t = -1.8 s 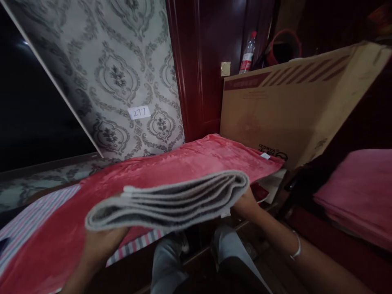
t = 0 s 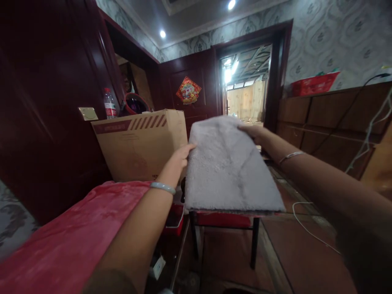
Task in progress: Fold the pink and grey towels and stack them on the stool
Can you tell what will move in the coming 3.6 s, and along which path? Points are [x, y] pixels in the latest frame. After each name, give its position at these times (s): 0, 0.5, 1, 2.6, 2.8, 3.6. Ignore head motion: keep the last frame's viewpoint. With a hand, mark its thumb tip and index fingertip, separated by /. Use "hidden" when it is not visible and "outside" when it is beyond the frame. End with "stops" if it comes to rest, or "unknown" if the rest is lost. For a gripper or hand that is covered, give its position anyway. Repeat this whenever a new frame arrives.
folded grey towel: [228, 166] [230, 179] [229, 180] [231, 186] [231, 186] hidden
left hand: [202, 147]/[200, 148] [200, 159]/[198, 151] [199, 162]/[200, 155] unknown
right hand: [240, 128]/[235, 136] [236, 149]/[235, 146] [239, 151]/[236, 151] [166, 222]/[158, 201] outside/[107, 265] outside

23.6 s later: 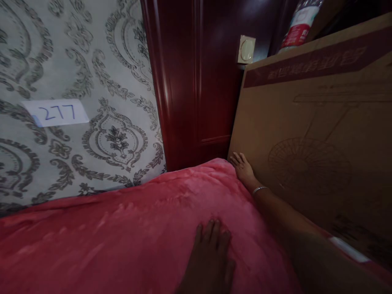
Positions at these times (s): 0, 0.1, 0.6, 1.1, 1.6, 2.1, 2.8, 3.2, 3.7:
large cardboard fan box: [318, 139] [320, 140] [299, 137] [290, 138] [284, 134] [278, 133] [310, 136] outside outside
left hand: [234, 262]/[231, 234] [234, 263]/[230, 234] [237, 264]/[231, 234] [233, 266]/[231, 235] [235, 269]/[232, 237] [237, 273]/[232, 238] [237, 263]/[231, 234] [230, 254]/[230, 231] [230, 285]/[235, 253]
right hand: [231, 169]/[225, 163] [230, 169]/[225, 164] [225, 162]/[222, 162] [229, 163]/[224, 162] [229, 162]/[225, 162] [233, 161]/[231, 163] [242, 160]/[236, 154] [303, 185]/[295, 173] [305, 240]/[299, 220]

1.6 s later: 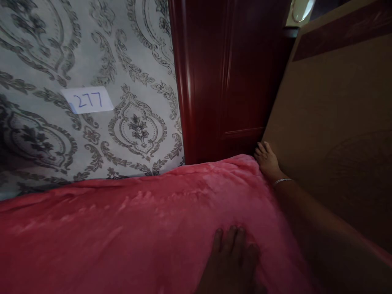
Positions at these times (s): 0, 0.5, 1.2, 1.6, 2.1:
large cardboard fan box: [343, 127] [332, 125] outside outside outside
left hand: [260, 286]/[257, 247] [263, 293]/[257, 248] [264, 283]/[257, 244] [256, 270]/[255, 240] outside/[263, 270]
right hand: [256, 158]/[250, 158] [262, 158]/[259, 160] [275, 157]/[266, 149] [387, 201]/[370, 181] [381, 281]/[367, 248]

